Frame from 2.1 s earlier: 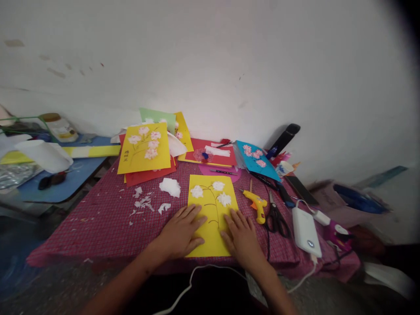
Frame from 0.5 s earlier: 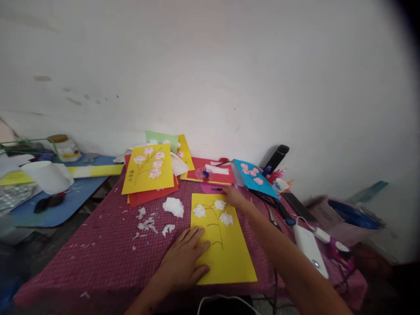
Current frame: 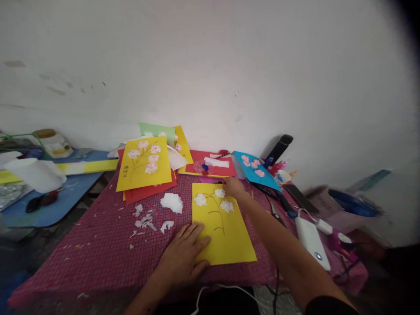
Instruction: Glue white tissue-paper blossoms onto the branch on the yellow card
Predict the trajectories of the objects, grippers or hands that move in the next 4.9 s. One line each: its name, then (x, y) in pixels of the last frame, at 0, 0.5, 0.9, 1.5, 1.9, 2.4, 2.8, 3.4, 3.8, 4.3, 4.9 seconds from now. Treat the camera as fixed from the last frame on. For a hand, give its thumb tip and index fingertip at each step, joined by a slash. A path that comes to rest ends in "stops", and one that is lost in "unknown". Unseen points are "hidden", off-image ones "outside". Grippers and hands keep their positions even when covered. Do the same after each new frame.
small white tissue piece: (167, 226) (167, 226) (167, 226) (167, 226) (167, 226) (167, 226) (167, 226) (169, 225) (175, 234) (199, 246) (200, 248)
left hand: (204, 263)/(210, 239) (202, 260)/(209, 238) (202, 261)/(210, 240) (202, 262)/(209, 244) (176, 280)/(184, 252) (170, 278)/(178, 261) (155, 241)/(161, 235) (164, 231)/(161, 236) (173, 236)/(173, 241) (199, 249)/(201, 253) (197, 253)/(203, 253)
right hand: (222, 187)/(224, 184) (233, 197)/(229, 193) (232, 246)/(227, 228) (232, 247)/(228, 230) (239, 245)/(234, 229) (242, 245)/(239, 239) (241, 246)/(240, 240) (242, 245)/(239, 240) (243, 243)/(241, 239) (204, 250)/(201, 238) (203, 248)/(202, 250)

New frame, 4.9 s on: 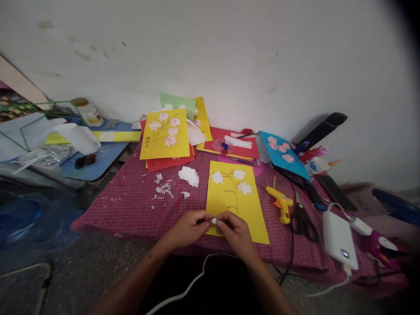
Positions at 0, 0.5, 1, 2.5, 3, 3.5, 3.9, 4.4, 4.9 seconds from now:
right hand: (217, 221)/(215, 222) (217, 222)/(214, 222) (218, 226)/(213, 219) (217, 224)/(214, 224) (215, 226)/(210, 225) (215, 225)/(213, 226) (216, 224)/(214, 226) (233, 227)/(229, 219) (280, 208)/(284, 212)

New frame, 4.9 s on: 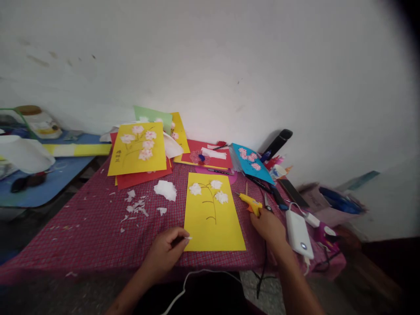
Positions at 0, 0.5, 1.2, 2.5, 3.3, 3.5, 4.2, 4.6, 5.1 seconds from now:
yellow hot glue gun: (253, 205) (264, 214) (258, 219) hidden (249, 211) (228, 210) (215, 208) stops
small white tissue piece: (189, 238) (190, 237) (189, 228) stops
thin wooden stick: (247, 187) (242, 226) (242, 228) hidden hidden hidden (230, 220) stops
left hand: (188, 238)/(190, 240) (188, 239)/(190, 241) (188, 229)/(190, 230) stops
right hand: (252, 213)/(257, 217) (258, 228)/(261, 226) (251, 222)/(254, 221) unknown

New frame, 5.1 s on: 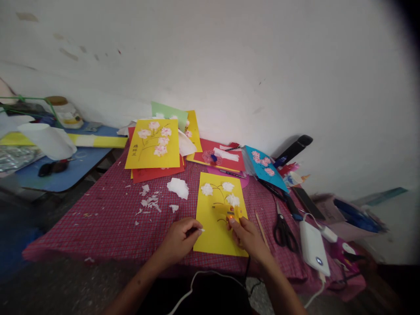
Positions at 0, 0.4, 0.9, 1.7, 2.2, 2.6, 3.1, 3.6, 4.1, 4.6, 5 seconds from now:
yellow hot glue gun: (229, 211) (229, 211) (229, 210) (228, 210) (223, 197) (252, 209) (256, 216) stops
small white tissue piece: (201, 230) (201, 230) (202, 230) (202, 230) (202, 229) (202, 229) (212, 202) (214, 203) stops
left hand: (200, 230)/(203, 231) (199, 230)/(203, 231) (200, 230)/(203, 232) (199, 231)/(203, 232) (200, 230)/(203, 231) (201, 229)/(204, 231) (212, 203)/(213, 208) (215, 203)/(213, 207) (215, 204)/(212, 208) (215, 205)/(212, 207) (214, 207)/(216, 206)
right hand: (230, 218)/(230, 229) (230, 218)/(230, 229) (228, 218)/(235, 230) (228, 217)/(233, 229) (222, 207)/(230, 211) (255, 212)/(244, 218) (257, 222)/(246, 223) stops

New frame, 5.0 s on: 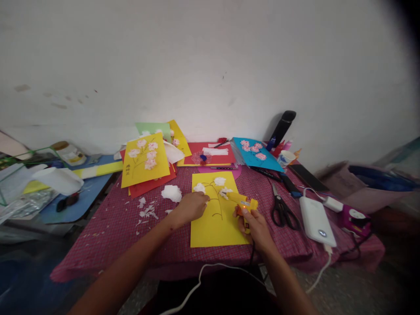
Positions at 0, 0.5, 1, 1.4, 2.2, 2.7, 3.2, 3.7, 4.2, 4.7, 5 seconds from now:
yellow hot glue gun: (244, 203) (244, 203) (244, 202) (243, 202) (242, 204) (242, 203) (243, 203) (246, 205) (203, 205) (198, 208) (195, 210)
small white tissue piece: (168, 211) (168, 211) (168, 211) (168, 211) (168, 212) (169, 214) (168, 209) (178, 216) (180, 222) stops
left hand: (205, 204)/(208, 202) (200, 204)/(206, 202) (200, 205)/(206, 204) (165, 212)/(169, 217) (165, 215)/(170, 211) (168, 213)/(170, 214) (165, 209)/(166, 209) (177, 215)/(177, 215) (179, 221)/(180, 220) (179, 224)/(181, 220) (180, 227)/(183, 224)
right hand: (243, 209)/(235, 213) (243, 209)/(235, 213) (242, 208)/(235, 213) (242, 209)/(235, 212) (237, 208)/(234, 213) (237, 209)/(234, 213) (238, 210)/(235, 213) (231, 214)/(233, 211) (190, 221)/(195, 218) (185, 222)/(190, 220) (185, 222)/(190, 218)

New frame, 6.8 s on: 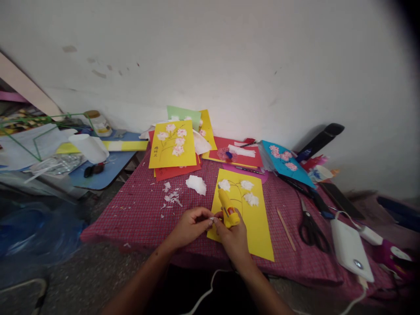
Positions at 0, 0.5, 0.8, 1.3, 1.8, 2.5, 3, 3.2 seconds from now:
yellow hot glue gun: (228, 208) (278, 230) (286, 233) (295, 226) (259, 210) (258, 210) (268, 212) (263, 210)
small white tissue piece: (213, 219) (213, 220) (221, 228) (230, 235) (225, 226) stops
left hand: (213, 222)/(214, 221) (213, 222)/(215, 222) (220, 229)/(223, 232) (229, 235)/(232, 238) (224, 227)/(227, 229) (223, 226)/(226, 228) stops
right hand: (215, 217)/(220, 216) (259, 234)/(262, 229) (273, 240)/(271, 237) (282, 230)/(278, 232) (258, 217)/(255, 225) (260, 213)/(252, 222) (272, 218)/(263, 224) (267, 213)/(257, 219)

